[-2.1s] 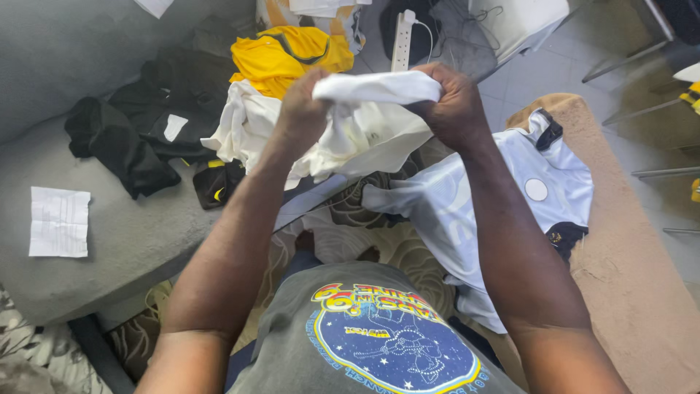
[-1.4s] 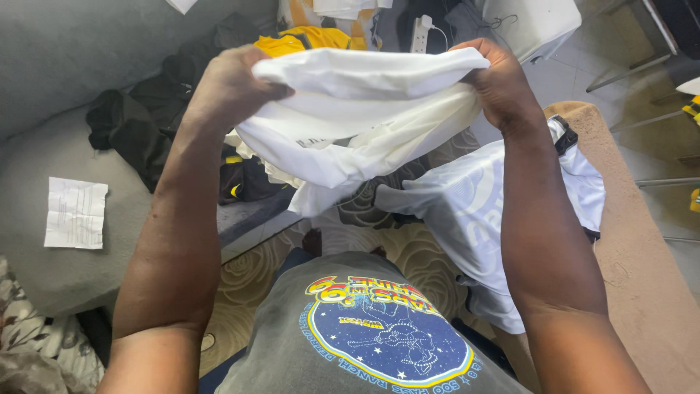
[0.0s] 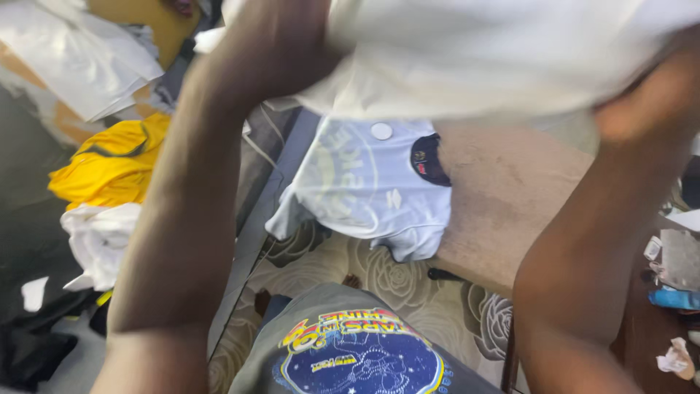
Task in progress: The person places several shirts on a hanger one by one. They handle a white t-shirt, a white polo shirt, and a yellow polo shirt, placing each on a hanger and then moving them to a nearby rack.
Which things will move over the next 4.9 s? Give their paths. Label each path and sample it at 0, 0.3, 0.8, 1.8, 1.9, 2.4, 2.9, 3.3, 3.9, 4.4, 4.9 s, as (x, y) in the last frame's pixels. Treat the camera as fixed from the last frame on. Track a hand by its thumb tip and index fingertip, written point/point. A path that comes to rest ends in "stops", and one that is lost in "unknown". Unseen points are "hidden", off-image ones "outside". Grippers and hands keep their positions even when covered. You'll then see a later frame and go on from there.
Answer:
white t-shirt with black lettering: (470, 60) (370, 162) (362, 161) (380, 174) (378, 174) (376, 176) (385, 172) (408, 182) (564, 111) (467, 159) (457, 162)
wire hanger: (459, 166) (459, 166) (459, 166) (459, 166) (459, 166) (459, 166) (459, 166) (459, 166) (459, 166) (445, 174) (439, 178)
left hand: (333, 94)/(322, 73) (320, 218)/(327, 198) (348, 214)/(350, 197) (369, 228)/(381, 201) (369, 219)/(378, 201) (367, 194)/(381, 177) (389, 188)/(406, 170) (406, 178)/(417, 157) (507, 99)/(517, 101) (415, 174)/(418, 175) (433, 182)/(429, 184)
right hand: (511, 86)/(501, 66) (408, 224)/(400, 214) (370, 189)/(385, 163) (411, 219)/(417, 205) (414, 212)/(421, 199) (401, 210)/(412, 202) (407, 206)/(421, 189) (436, 209)/(434, 178) (606, 127)/(609, 108) (438, 212)/(445, 190) (430, 210)/(434, 196)

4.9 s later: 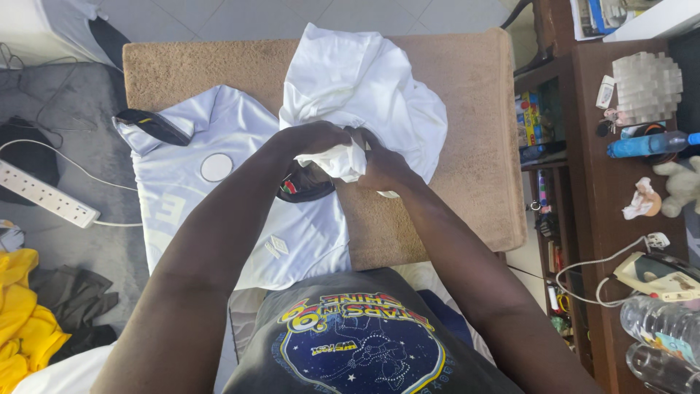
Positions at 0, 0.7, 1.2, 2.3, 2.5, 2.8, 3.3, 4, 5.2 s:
white t-shirt with black lettering: (366, 104) (363, 107) (363, 111) (346, 152) (347, 152) (355, 149) (351, 157) (292, 139) (268, 118)
light blue jersey with dark collar: (219, 192) (219, 192) (219, 192) (219, 192) (219, 192) (219, 192) (219, 192) (219, 192) (145, 287)
wire hanger: (355, 131) (347, 141) (338, 128) (318, 119) (318, 118) (328, 128) (338, 144) (359, 157) (334, 46)
left hand: (347, 146)/(348, 144) (345, 167)/(348, 164) (334, 149)/(336, 142) (317, 131)/(322, 125) (317, 132)/(323, 126) (325, 140)/(330, 132) (302, 137)/(306, 156) (227, 100)/(236, 74) (308, 157)/(301, 141)
right hand: (357, 183)/(358, 157) (353, 195)/(355, 170) (359, 201)/(351, 170) (327, 218)/(334, 214) (335, 210)/(338, 204) (320, 165)/(330, 146) (329, 154)/(331, 148) (341, 164)/(337, 158) (318, 61)/(310, 53)

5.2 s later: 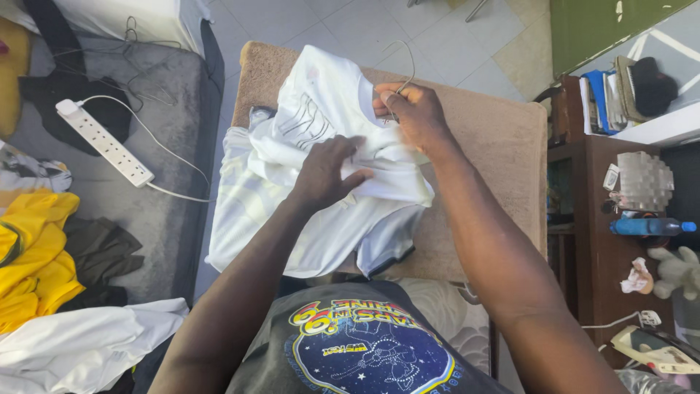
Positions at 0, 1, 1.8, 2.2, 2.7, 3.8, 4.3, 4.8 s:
white t-shirt with black lettering: (334, 131) (339, 130) (325, 138) (319, 146) (311, 152) (310, 172) (305, 153) (303, 159)
light blue jersey with dark collar: (252, 213) (258, 201) (240, 217) (229, 204) (230, 224) (231, 239) (227, 225) (227, 229)
wire hanger: (398, 90) (382, 67) (367, 41) (387, 26) (357, 40) (389, 85) (401, 82) (403, 86)
left hand: (359, 169)/(356, 155) (361, 225)/(372, 209) (365, 200)/(354, 192) (292, 225)/(284, 228) (360, 189)/(355, 164) (245, 43)/(240, 40) (170, 13)/(167, 13) (218, 57)/(211, 35)
right hand: (386, 96)/(379, 91) (369, 76)/(363, 72) (355, 62)/(349, 48) (365, 45)/(364, 36) (341, 54)/(340, 45) (376, 96)/(373, 86) (387, 92)/(371, 84) (387, 91)/(370, 85)

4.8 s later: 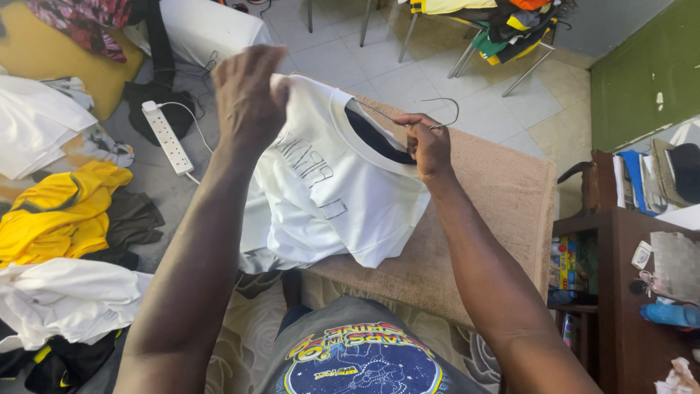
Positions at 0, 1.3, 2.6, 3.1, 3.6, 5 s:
white t-shirt with black lettering: (334, 175) (333, 183) (330, 144) (282, 203) (170, 248) (180, 254)
light blue jersey with dark collar: (256, 230) (252, 233) hidden (260, 115) (157, 145) (191, 176)
wire hanger: (427, 126) (389, 107) hidden (291, 66) hidden (212, 138)
left hand: (283, 82)/(282, 65) (320, 97)/(321, 88) (270, 237)/(275, 223) (191, 252)/(195, 250) outside (226, 230)/(201, 219)
right hand: (413, 129)/(398, 123) (349, 114)/(346, 106) unknown

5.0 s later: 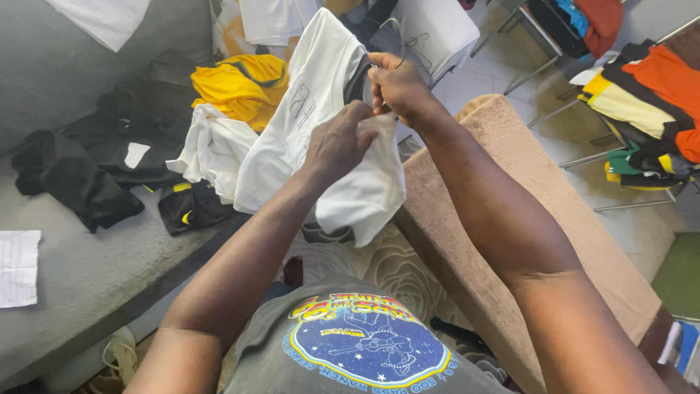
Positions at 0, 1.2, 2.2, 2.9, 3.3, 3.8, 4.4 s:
white t-shirt with black lettering: (317, 131) (357, 137) (417, 169) (419, 184) (411, 186) (410, 188) (395, 160)
light blue jersey with dark collar: (357, 82) (405, 64) (486, 138) (464, 153) (454, 158) (446, 158) (423, 118)
wire hanger: (396, 63) (442, 17) (560, 112) (519, 121) (499, 120) (478, 119) (445, 93)
left hand: (378, 133)/(369, 112) (424, 202)/(413, 202) (397, 60)/(390, 62) (401, 95)/(393, 95) (412, 111)/(414, 100) (426, 114)/(432, 106) (392, 62)/(397, 51)
right hand: (373, 73)/(371, 59) (424, 32)/(411, 17) (522, 122)/(502, 113) (471, 132)/(468, 130) (453, 127)/(451, 127) (440, 126)/(439, 126) (480, 171)/(485, 166)

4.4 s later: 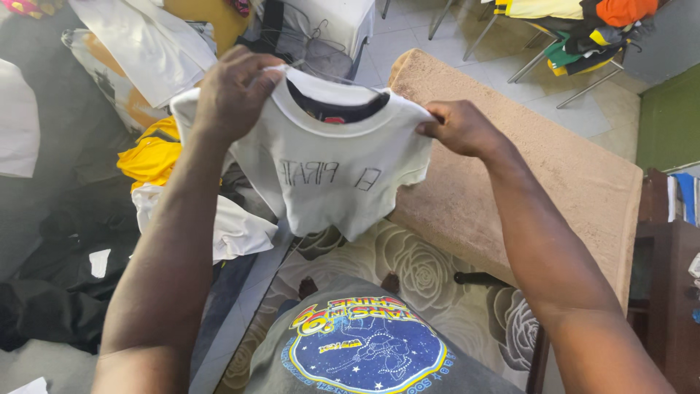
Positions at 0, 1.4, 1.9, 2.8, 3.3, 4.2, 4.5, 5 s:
white t-shirt with black lettering: (328, 159) (357, 148) (362, 153) (364, 152) (435, 161) (472, 178) (434, 189) (451, 206)
light blue jersey with dark collar: (334, 109) (356, 81) (358, 90) (365, 105) (459, 111) (502, 130) (461, 149) (496, 160)
wire hanger: (341, 79) (362, 39) (362, 48) (365, 53) (520, 56) (523, 103) (478, 134) (509, 144)
left hand: (276, 74)/(276, 62) (282, 35)/(285, 23) (288, 41)/(287, 29) (309, 70)/(311, 53) (375, 57)/(375, 48) (454, 104)/(461, 92) (417, 164)/(411, 146) (365, 189)/(363, 175)
right hand: (410, 132)/(415, 124) (456, 117)/(450, 113) (447, 157)/(450, 143) (421, 83)/(425, 76) (544, 142)/(534, 127) (533, 145)/(536, 144) (498, 165)/(503, 163) (440, 164)/(438, 153)

